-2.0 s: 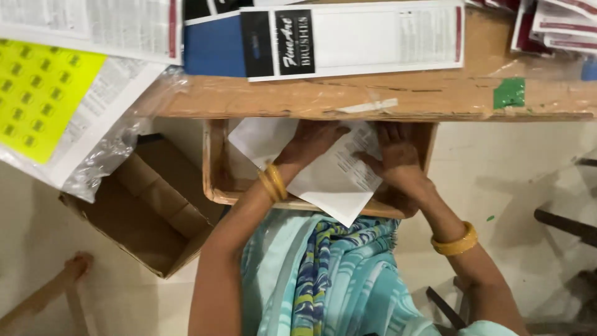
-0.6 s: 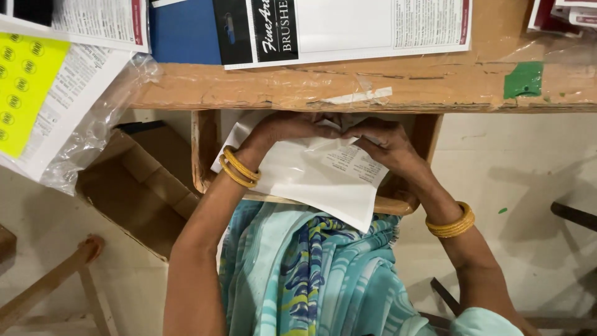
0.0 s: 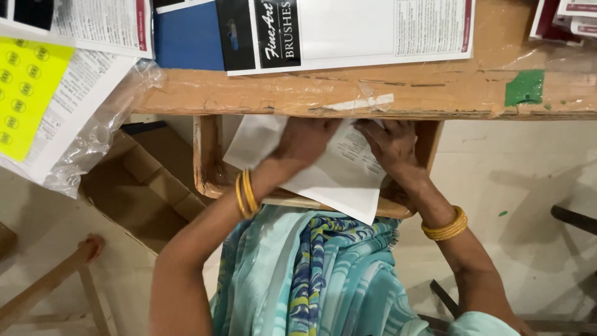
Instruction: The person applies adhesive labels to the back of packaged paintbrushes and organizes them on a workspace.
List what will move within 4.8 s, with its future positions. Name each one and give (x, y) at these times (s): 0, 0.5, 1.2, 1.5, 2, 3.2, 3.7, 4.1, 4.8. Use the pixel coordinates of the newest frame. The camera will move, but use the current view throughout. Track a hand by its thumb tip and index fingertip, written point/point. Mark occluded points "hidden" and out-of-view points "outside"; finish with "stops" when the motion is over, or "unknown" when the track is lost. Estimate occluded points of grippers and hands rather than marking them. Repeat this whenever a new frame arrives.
white label backing sheet: (312, 166) (318, 170) (328, 162) stops
white printed adhesive label: (353, 145) (366, 194) (365, 116) (375, 68) (363, 26) (353, 28) (351, 28) (334, 16) hidden
FineArt paintbrush packet: (347, 30) (347, 30) (347, 30) (347, 30) (347, 30) (347, 30) (347, 30) (347, 30) (304, 37)
left hand: (337, 129)/(341, 103) (332, 183)/(338, 122) (324, 125)/(300, 82) (323, 87)/(288, 30) (320, 35)/outside (307, 39)/outside (307, 38)/outside (360, 96)/(368, 45) (111, 108)/(78, 81)
right hand: (359, 132)/(360, 123) (395, 195)/(395, 189) (435, 109)/(459, 66) (418, 77)/(430, 65) (397, 30)/(407, 21) (387, 40)/(399, 36) (387, 33)/outside (333, 94)/outside (358, 61)/(337, 22)

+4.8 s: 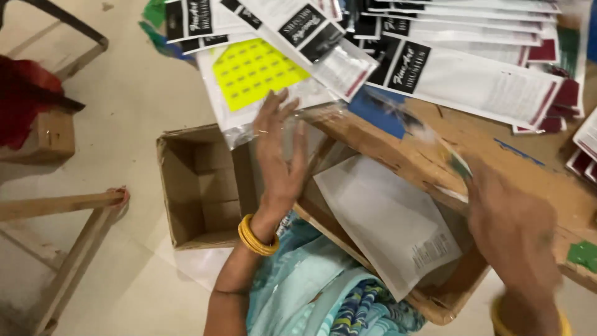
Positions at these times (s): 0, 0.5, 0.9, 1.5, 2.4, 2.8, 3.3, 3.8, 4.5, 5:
white label backing sheet: (387, 222) (387, 222) (387, 222) (387, 222) (387, 222) (387, 222) (387, 222) (387, 222) (382, 240) (359, 235)
FineArt paintbrush packet: (438, 149) (269, 1) (323, 21) (441, 223) (396, 219) stops
FineArt paintbrush packet: (275, 14) (254, 19) outside (357, 166) stops
FineArt paintbrush packet: (219, 17) (219, 17) (219, 17) (219, 17) (219, 17) outside (336, 64) (382, 207) (393, 190) (393, 190)
FineArt paintbrush packet: hidden hidden hidden hidden outside outside (492, 16) (423, 196) (440, 197) (440, 197)
white printed adhesive label: (432, 250) (432, 250) (432, 250) hidden hidden hidden hidden hidden hidden (401, 265)
left hand: (310, 129)/(306, 107) (258, 119)/(254, 100) (267, 119)/(259, 101) (291, 123)/(291, 113) (230, 137)/(220, 124) (232, 134)/(221, 119) (337, 83)/(334, 59) (354, 194)/(358, 177) (365, 294)/(366, 284) (370, 271)/(379, 282)
right hand: (471, 182)/(467, 153) (284, 59)/(281, 0) (296, 11)/outside (450, 231)/(433, 210) (286, 58)/(251, 1) outside outside (423, 220)/(429, 186) (387, 275)/(394, 263) (404, 286)/(408, 272)

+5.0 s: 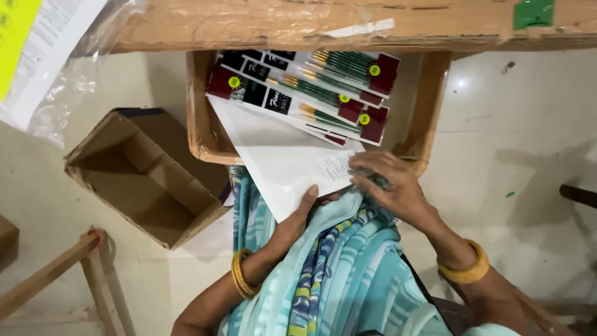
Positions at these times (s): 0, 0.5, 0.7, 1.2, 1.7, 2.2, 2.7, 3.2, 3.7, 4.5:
white label backing sheet: (285, 159) (292, 161) (292, 160) (293, 165) (309, 180) stops
white printed adhesive label: (341, 164) (354, 168) (352, 165) (391, 135) (330, 86) (278, 18) outside outside outside outside
FineArt paintbrush packet: outside outside outside outside outside outside outside (346, 25) (343, 30) (343, 30)
left hand: (316, 187)/(335, 191) (329, 194)/(337, 187) (327, 191)/(336, 186) (303, 196)/(314, 192) (312, 157)/(319, 115) (265, 48)/(269, 24) outside (272, 5)/outside (297, 1)/outside (350, 18)/outside
right hand: (353, 184)/(352, 167) (347, 196)/(349, 180) (351, 192)/(348, 178) (423, 119)/(414, 119) (340, 138)/(345, 122) outside (329, 47)/outside (340, 92)/outside (372, 39)/outside outside

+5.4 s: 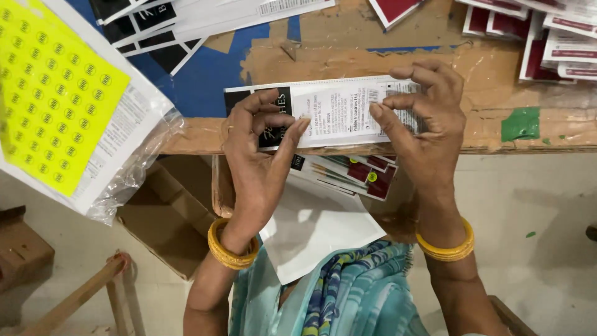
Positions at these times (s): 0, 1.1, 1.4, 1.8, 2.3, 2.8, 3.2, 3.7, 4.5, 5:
white label backing sheet: (312, 229) (312, 229) (312, 229) (312, 229) (312, 229) (312, 229) (312, 229) (267, 262) (145, 208) (87, 182)
white printed adhesive label: (343, 112) (336, 113) (334, 112) (351, 122) (340, 118) (336, 116) (344, 159) hidden hidden hidden
FineArt paintbrush packet: (331, 114) (331, 114) (331, 114) (331, 114) (331, 114) (345, 119) (337, 164) (347, 135) (340, 149) (340, 149)
left hand: (303, 122)/(273, 93) (302, 122)/(271, 86) (300, 122)/(267, 87) (330, 152)/(334, 116) (323, 165)/(323, 123) (275, 171)/(270, 146) (247, 236)/(254, 212) (224, 286)/(237, 273) (170, 181)/(161, 180) outside
right hand: (373, 108)/(383, 106) (365, 111)/(377, 112) (367, 111)/(377, 111) (345, 144)/(378, 88) (295, 177)/(328, 85) (352, 158)/(361, 92) (374, 188)/(362, 157) (344, 155)/(327, 139) (344, 161)/(327, 144) (370, 162)/(364, 150)

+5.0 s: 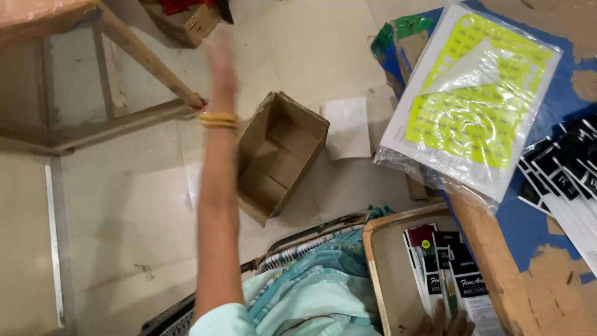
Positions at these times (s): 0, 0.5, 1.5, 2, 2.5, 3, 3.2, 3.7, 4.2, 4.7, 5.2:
full sheet of printed labels: hidden hidden hidden hidden (440, 139) (439, 192) (398, 222) (391, 261) (430, 306) (416, 314) (403, 323)
plastic bag of yellow sticker and label sheets: (471, 101) (471, 101) (476, 84) (480, 78) (481, 83) (483, 104) stops
left hand: (229, 40)/(212, 29) (404, 159)/(425, 118) (453, 137)/(471, 127) (444, 134)/(459, 126) (430, 159)/(415, 107) (381, 173)/(373, 152) (378, 183)/(376, 164) (385, 205)/(391, 193) (404, 250)/(411, 247) (396, 256)/(396, 253) (380, 204)/(393, 229)
right hand: (425, 314)/(435, 305) (422, 305)/(437, 288) (435, 154)/(440, 144) (438, 154)/(450, 136) (442, 152)/(459, 149) (420, 235)/(423, 221) (402, 307)/(405, 288) outside outside outside outside

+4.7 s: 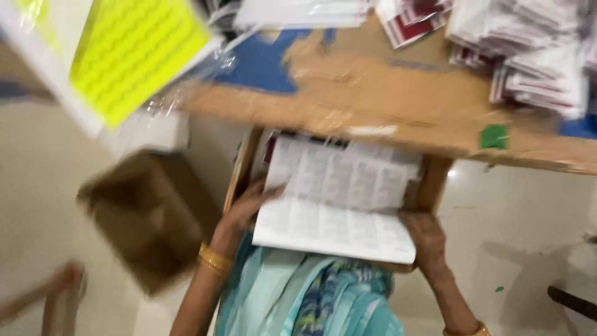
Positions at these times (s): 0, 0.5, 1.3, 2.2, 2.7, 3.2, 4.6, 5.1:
full sheet of printed labels: (338, 199) (327, 224) (331, 195) (330, 212) (336, 227) (328, 219) (330, 216) (323, 211)
white printed adhesive label: hidden hidden hidden hidden hidden (312, 173) (319, 166) (356, 186)
left hand: (281, 190)/(287, 182) (232, 176)/(266, 173) (306, 156)/(303, 141) (295, 206)/(294, 189) (298, 196)/(294, 182) (304, 185)/(303, 174) (301, 178)/(305, 162) (306, 193)/(301, 172)
right hand: (405, 227)/(402, 214) (387, 256)/(390, 254) (300, 251)/(299, 207) (331, 259)/(315, 234) (327, 272)/(304, 249) (334, 191)/(331, 166) (326, 169)/(326, 164) (369, 202)/(367, 204)

